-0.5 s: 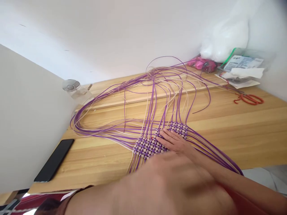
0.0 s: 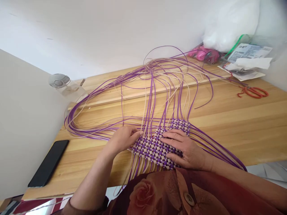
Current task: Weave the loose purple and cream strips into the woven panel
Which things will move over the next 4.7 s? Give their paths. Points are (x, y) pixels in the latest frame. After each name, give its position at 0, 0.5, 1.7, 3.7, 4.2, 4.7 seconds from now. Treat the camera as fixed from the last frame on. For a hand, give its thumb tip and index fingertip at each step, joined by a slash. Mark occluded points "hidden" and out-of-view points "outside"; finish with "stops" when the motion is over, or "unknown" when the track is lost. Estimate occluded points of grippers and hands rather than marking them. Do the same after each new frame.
purple weaving strip: hidden hidden hidden hidden (211, 106) (152, 116)
left hand: (143, 132)/(139, 137) (140, 135)/(134, 142) (150, 142)/(149, 144) (150, 138)/(151, 141) (152, 142)/(152, 139) (152, 140)/(150, 139)
right hand: (169, 155)/(161, 142) (170, 154)/(165, 146) (170, 152)/(164, 146) unknown

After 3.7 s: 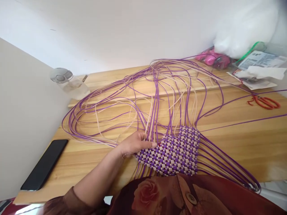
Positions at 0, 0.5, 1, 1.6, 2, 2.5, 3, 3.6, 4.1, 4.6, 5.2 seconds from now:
purple and cream woven panel: (170, 152) (168, 155) (167, 155) (166, 157) (166, 155) (167, 155) (169, 153) (168, 157) stops
purple weaving strip: hidden (232, 118) (159, 121) (160, 133) (171, 146) (163, 157) (162, 150) (159, 145) (163, 142) (164, 142) (164, 146)
left hand: (158, 146)/(157, 148) (159, 150)/(159, 146) (159, 148)/(157, 146) (159, 150)/(157, 147) (160, 150)/(158, 147) (162, 147)/(158, 144) (163, 149)/(158, 146) (162, 148)/(157, 145) (163, 150)/(159, 147) (162, 143)/(160, 146) (164, 146)/(159, 148)

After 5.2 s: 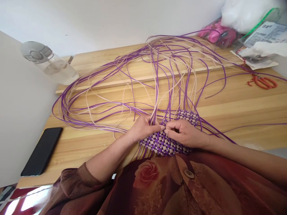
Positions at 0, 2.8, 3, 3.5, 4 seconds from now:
purple weaving strip: (164, 128) (201, 74) (186, 86) (176, 131) (163, 123)
right hand: (167, 132)/(176, 136) (250, 1)/outside (200, 68)/(193, 58) (181, 131)/(182, 133) (164, 124)/(164, 120)

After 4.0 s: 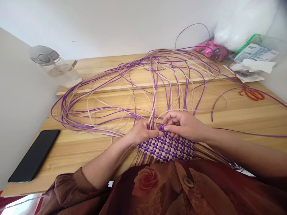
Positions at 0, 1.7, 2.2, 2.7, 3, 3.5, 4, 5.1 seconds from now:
purple weaving strip: (162, 128) hidden hidden (158, 123) (152, 124) (148, 125) (151, 121) (158, 136)
left hand: (165, 134)/(158, 134) (164, 133)/(157, 133) (162, 133)/(156, 134) (164, 134)/(161, 132) (163, 133)/(162, 131) (161, 130)/(160, 128) (162, 129)/(161, 131) (161, 134)/(159, 133)

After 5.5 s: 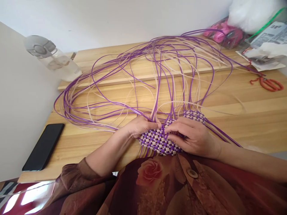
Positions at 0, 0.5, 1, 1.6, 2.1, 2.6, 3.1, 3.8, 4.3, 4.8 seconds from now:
purple weaving strip: (165, 133) (166, 136) (165, 137) (167, 135) (175, 100) hidden hidden hidden hidden hidden
cream weaving strip: (179, 102) (179, 104) (180, 110) (183, 111) (183, 95) (165, 109) (165, 112) (194, 88) (215, 71) (172, 113)
left hand: (164, 128)/(161, 127) (164, 128)/(161, 127) (163, 126)/(161, 127) (165, 126)/(161, 128) (167, 127)/(162, 128) (161, 135)/(163, 128) (161, 129)/(162, 125) (166, 128)/(164, 125) (166, 126)/(163, 126) (165, 133)/(163, 128)
right hand: (170, 135)/(168, 132) (169, 143)/(176, 147) (168, 148)/(169, 152) (168, 125)/(168, 133) (174, 87)/(179, 93) (159, 123)/(161, 123) (163, 103)/(167, 113) unknown

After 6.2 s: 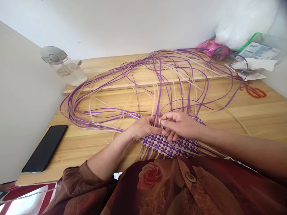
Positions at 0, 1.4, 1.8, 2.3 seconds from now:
right hand: (159, 124)/(160, 126) (161, 117)/(160, 118) (164, 117)/(160, 120) (169, 125)/(168, 127)

